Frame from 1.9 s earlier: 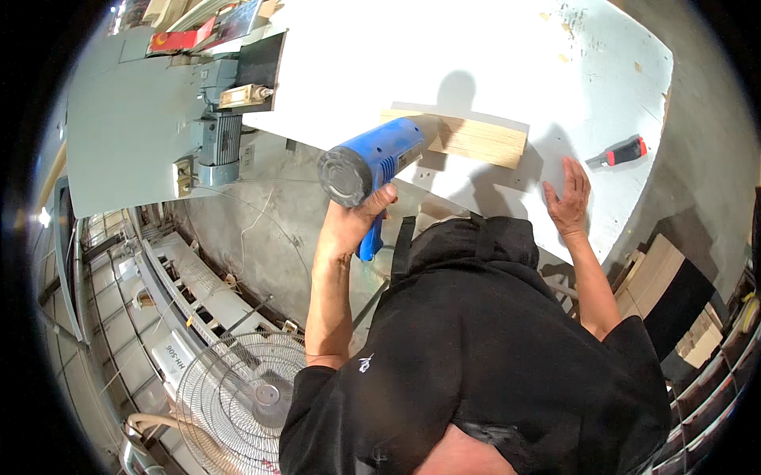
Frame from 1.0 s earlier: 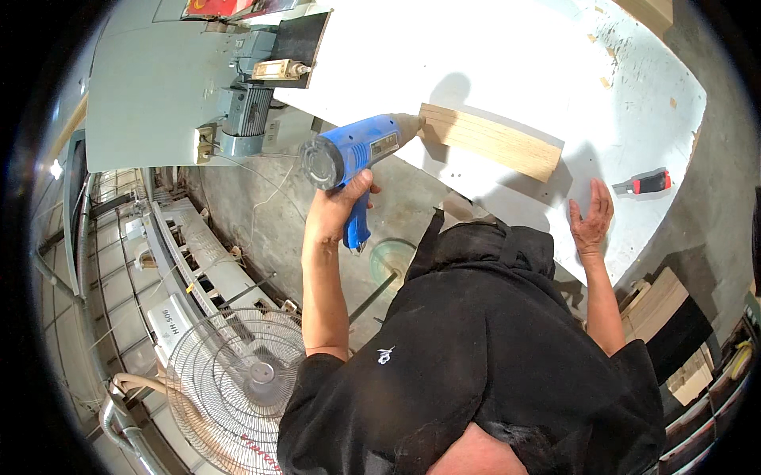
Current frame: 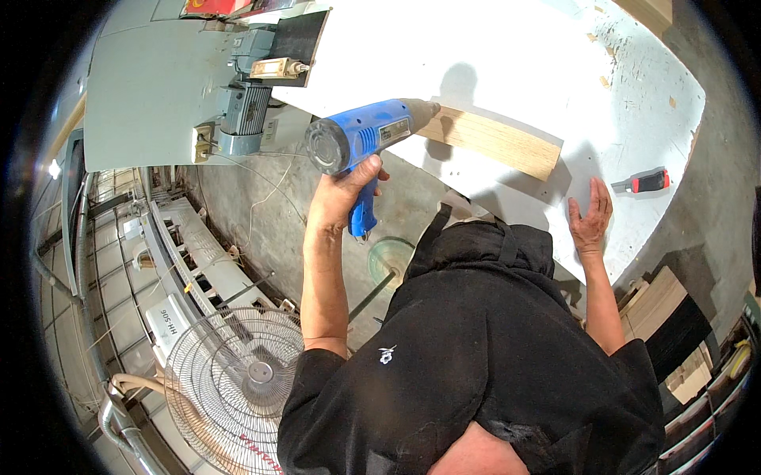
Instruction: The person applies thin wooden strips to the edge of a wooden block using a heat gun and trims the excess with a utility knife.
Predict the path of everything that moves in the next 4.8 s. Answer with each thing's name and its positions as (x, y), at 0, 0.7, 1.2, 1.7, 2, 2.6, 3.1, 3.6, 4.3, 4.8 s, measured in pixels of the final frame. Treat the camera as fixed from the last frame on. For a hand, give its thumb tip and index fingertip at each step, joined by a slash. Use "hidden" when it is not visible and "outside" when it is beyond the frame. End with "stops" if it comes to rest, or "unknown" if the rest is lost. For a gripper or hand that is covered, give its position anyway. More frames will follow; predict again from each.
blue heat gun: (366, 132) (365, 163) (412, 188) (415, 189) (413, 192) (364, 196) (316, 157) (302, 145) (348, 110) (356, 85)
stack of wooden boards: (490, 139) (490, 139) (490, 139) (490, 139) (490, 139) (490, 139) (485, 132) (465, 129) (469, 131) (483, 131)
left hand: (380, 160)/(375, 152) (381, 193)/(372, 182) (424, 226)/(413, 198) (423, 232)/(418, 197) (422, 234)/(414, 201) (390, 234)/(379, 219) (343, 186)/(339, 178) (329, 173)/(324, 163) (354, 138)/(332, 107) (402, 119)/(380, 100)
right hand: (574, 200)/(595, 180) (576, 184)/(595, 162) (443, 105)/(418, 96) (444, 101)/(431, 103) (436, 101)/(419, 99) (477, 89)/(471, 77) (502, 112)/(500, 98) (452, 109)/(453, 98) (433, 89)/(455, 67) (499, 165)/(512, 112)

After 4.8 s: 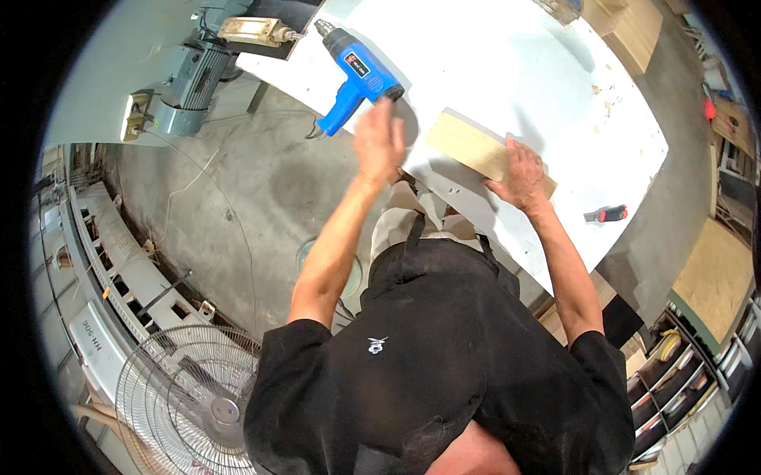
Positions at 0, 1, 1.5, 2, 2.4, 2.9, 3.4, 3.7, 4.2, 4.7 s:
long pale edge banding strip: hidden hidden hidden hidden hidden hidden hidden (426, 124) (443, 153) (493, 167)
left hand: (400, 122)/(380, 95) (473, 134)/(437, 114) (462, 137)/(414, 125) (429, 141)/(416, 133) (422, 138)/(415, 131) (434, 123)/(429, 122) (444, 129)/(428, 126) (435, 133)/(421, 135) (524, 192)/(512, 188) (460, 160)/(465, 128)
right hand: (487, 184)/(511, 137) (480, 175)/(503, 138) (482, 175)/(502, 138) (482, 175)/(502, 138) (482, 175)/(503, 138) (480, 176)/(501, 139) (480, 175)/(502, 138) (479, 176)/(501, 140) (492, 171)/(496, 142) (476, 179)/(502, 134)

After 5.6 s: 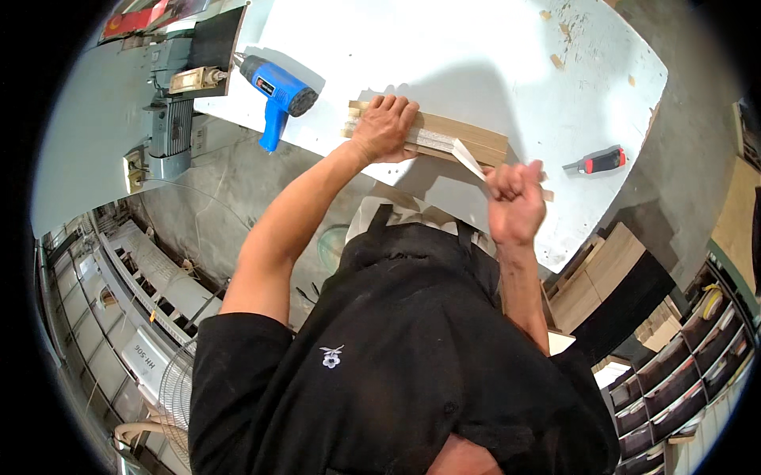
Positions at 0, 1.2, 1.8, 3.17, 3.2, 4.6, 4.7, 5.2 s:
stack of wooden boards: (432, 133) (370, 145) (403, 136) (432, 140) (434, 139) (310, 267) stops
long pale edge banding strip: (472, 164) (361, 84) (415, 62) (579, 194) (586, 196) (391, 194) (376, 191) (354, 213)
left hand: (418, 150)/(414, 108) (422, 149)/(401, 113) (447, 144)/(432, 106) (402, 136)/(407, 95) (401, 136)/(407, 94) (390, 203)/(390, 193) (375, 199)/(370, 188) (378, 222)/(354, 206)
right hand: (545, 163)/(521, 191) (359, 105)/(376, 85) (407, 90)/(425, 89) (606, 196)/(606, 216) (616, 205)/(615, 225) (366, 179)/(376, 171) (362, 175)/(365, 167) (363, 204)/(355, 213)

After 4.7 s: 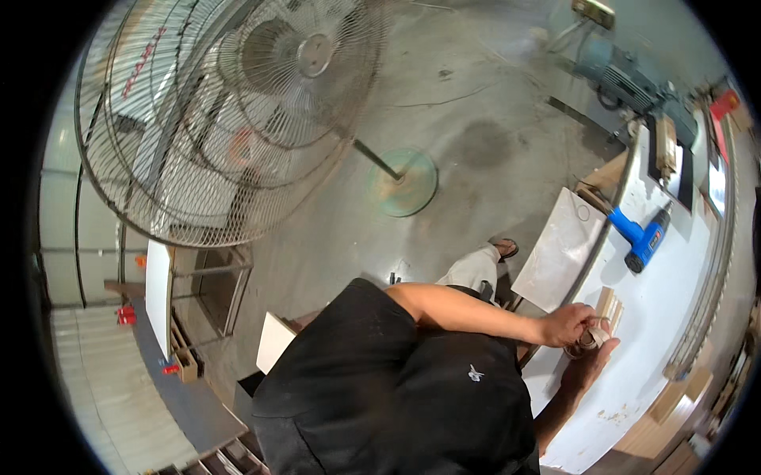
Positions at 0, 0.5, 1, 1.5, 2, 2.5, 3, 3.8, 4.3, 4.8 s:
blue heat gun: (647, 241) (647, 241) (647, 241) (647, 241) (647, 241) (647, 241) (640, 231) (586, 366) (592, 377) (596, 393)
stack of wooden boards: (606, 315) (606, 315) (606, 315) (624, 338) (613, 340) (612, 342) (610, 354) stops
long pale edge banding strip: (592, 336) (576, 309) (506, 249) (588, 161) hidden hidden hidden hidden hidden hidden
left hand: (583, 330)/(590, 326) (566, 330)/(579, 308) (520, 236)/(515, 248) (557, 156)/(550, 164) (599, 294)/(599, 283) (611, 272)/(619, 269) (620, 227)/(633, 217) (557, 360)/(569, 354) (565, 369)/(572, 364) (573, 387)/(579, 372)
right hand: (613, 338)/(601, 322) (584, 322)/(573, 308) (559, 353)/(557, 346) (579, 353)/(599, 350) (571, 345)/(598, 347) (571, 342)/(599, 345) (569, 375)/(585, 386) (572, 408)/(576, 384) (576, 409)/(581, 383) (566, 419)/(573, 398)

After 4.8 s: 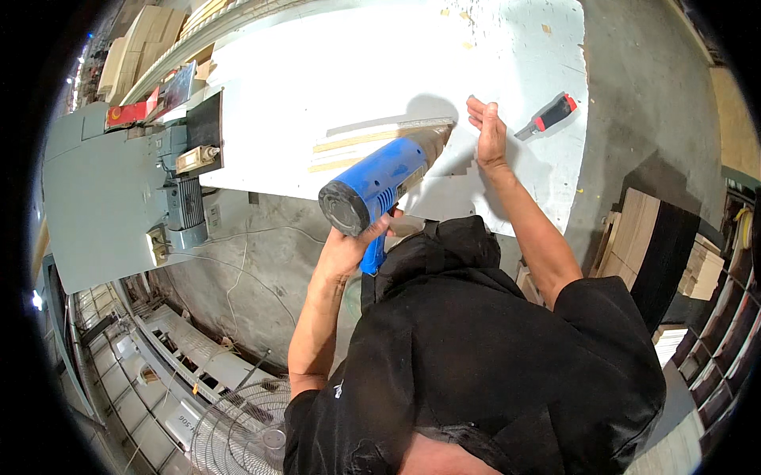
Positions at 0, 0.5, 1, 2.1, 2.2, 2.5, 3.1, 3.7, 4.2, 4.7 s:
blue heat gun: (380, 178) (371, 179) (359, 179) (361, 201) (365, 200) (368, 202) (366, 201) (365, 202) (364, 200) (359, 198)
left hand: (391, 217)/(387, 195) (385, 213)/(382, 191) (374, 215)/(370, 195) (363, 248)/(340, 197) (367, 249)/(341, 196) (371, 248)/(342, 195) (379, 250)/(345, 198) (379, 248)/(346, 198) (372, 241)/(371, 217) (376, 235)/(365, 213)
right hand: (495, 107)/(471, 102) (497, 114)/(483, 108) (451, 131)/(456, 130) (449, 131)/(455, 134) (452, 131)/(456, 135) (452, 130)/(457, 133) (461, 126)/(467, 131) (438, 127)/(442, 129) (436, 120)/(441, 124) (434, 118)/(437, 126)

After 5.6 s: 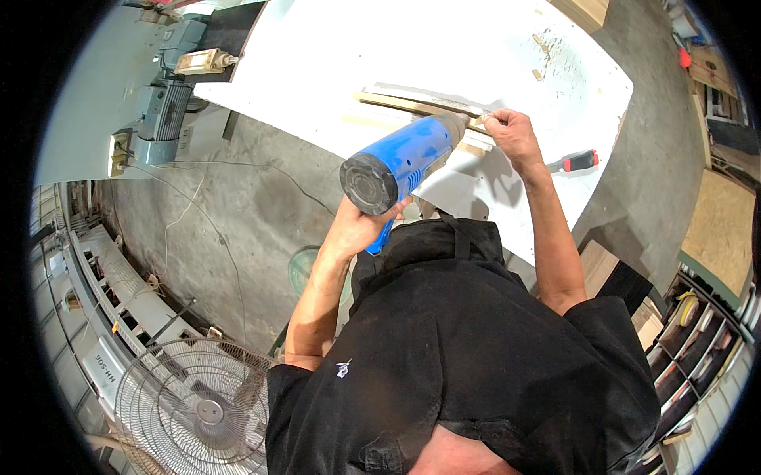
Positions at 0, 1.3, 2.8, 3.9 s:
blue heat gun: (402, 159) (396, 151) (358, 145) (396, 150)
thin wood-grain edge banding strip: (478, 120) (464, 118) (459, 108) (484, 118)
left hand: (405, 202)/(402, 186) (403, 189)/(396, 180) (368, 182)/(366, 169) (402, 185)/(398, 175)
right hand: (486, 120)/(483, 126) (475, 117)/(471, 125) (470, 104)/(466, 108) (505, 117)/(501, 124)

